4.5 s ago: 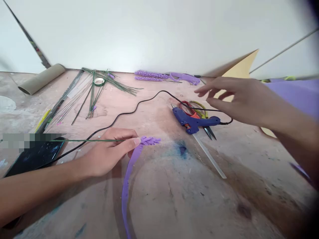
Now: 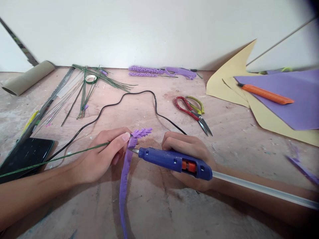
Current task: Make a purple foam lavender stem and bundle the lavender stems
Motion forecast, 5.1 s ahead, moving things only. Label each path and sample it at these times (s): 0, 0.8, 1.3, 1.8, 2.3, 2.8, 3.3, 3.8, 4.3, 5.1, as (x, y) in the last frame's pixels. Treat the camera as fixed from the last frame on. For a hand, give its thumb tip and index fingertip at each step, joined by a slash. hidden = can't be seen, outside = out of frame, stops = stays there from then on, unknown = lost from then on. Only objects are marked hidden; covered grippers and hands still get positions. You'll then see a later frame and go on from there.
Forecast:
green wire lavender stem with purple foam strip: (133, 135) (125, 127) (140, 149) (137, 142) (138, 142) (139, 144) (139, 148) stops
blue hot glue gun: (174, 162) (191, 146) (187, 125) stops
left hand: (129, 132)/(123, 156) (121, 125)/(119, 150) (135, 144)/(131, 167) (135, 135)/(135, 161) (135, 139)/(130, 167) (136, 143)/(130, 166) (137, 148)/(131, 165) (137, 148)/(132, 165) (137, 146)/(130, 168) (136, 146)/(129, 168)
right hand: (164, 161)/(169, 160) (183, 153)/(183, 147) (164, 134)/(154, 139) (140, 143)/(145, 154) (144, 142)/(145, 153) (141, 144)/(144, 150) (143, 149)/(145, 150) (141, 149)/(142, 153) (144, 151)/(146, 155) (140, 149)/(143, 157)

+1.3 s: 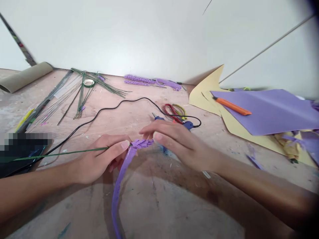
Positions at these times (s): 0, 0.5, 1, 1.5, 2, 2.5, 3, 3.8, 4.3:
green wire lavender stem with purple foam strip: (134, 145) (132, 138) (132, 139) (133, 141) (133, 144) stops
left hand: (130, 140)/(125, 161) (130, 133)/(129, 155) (129, 136)/(125, 160) (130, 140)/(124, 160) (131, 144)/(125, 159) (131, 144)/(127, 159) (131, 142)/(125, 161) (130, 142)/(123, 161) (133, 141)/(126, 159)
right hand: (154, 132)/(145, 137) (134, 139)/(137, 149) (138, 139)/(137, 148) (135, 140)/(137, 146) (136, 144)/(138, 145) (134, 144)/(135, 148) (137, 147)/(138, 149) (134, 144)/(136, 152) (136, 147)/(137, 150)

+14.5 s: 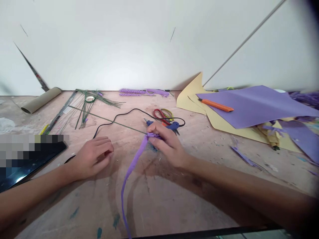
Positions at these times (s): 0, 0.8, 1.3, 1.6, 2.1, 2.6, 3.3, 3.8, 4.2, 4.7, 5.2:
green wire lavender stem with purple foam strip: (148, 135) (127, 155) (126, 158) (127, 155) (127, 154) (127, 152) (129, 159) (129, 158) (128, 163) (127, 154) (123, 140)
left hand: (112, 151)/(109, 158) (122, 152)/(119, 161) (119, 147)/(115, 162) (119, 146)/(117, 161) (120, 144)/(121, 160) (119, 143)/(119, 159) (121, 148)/(121, 162) (125, 148)/(119, 160) (124, 152)/(118, 163) (119, 146)/(118, 156) (115, 134)/(115, 147)
right hand: (151, 137)/(149, 137) (126, 152)/(123, 152) (126, 154)/(123, 154) (126, 152)/(121, 147) (128, 152)/(121, 151) (129, 152)/(122, 152) (126, 149)/(130, 156) (124, 151)/(128, 155) (123, 155)/(126, 157) (128, 144)/(128, 146) unknown

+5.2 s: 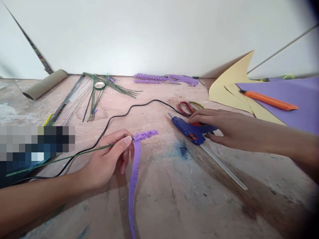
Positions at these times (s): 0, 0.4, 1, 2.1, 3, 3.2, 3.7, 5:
green wire lavender stem with purple foam strip: (136, 137) (136, 138) (138, 142) (140, 143) (141, 144) (141, 144) (141, 144) (138, 141)
blue hot glue gun: (204, 134) (214, 136) (189, 166) (189, 167) (192, 169) (192, 170) (193, 172) (187, 166)
left hand: (132, 137)/(131, 154) (132, 137)/(130, 155) (135, 141)/(137, 157) (137, 144)/(139, 159) (137, 145)/(141, 157) (137, 145)/(140, 158) (137, 144)/(140, 157) (136, 142)/(138, 153)

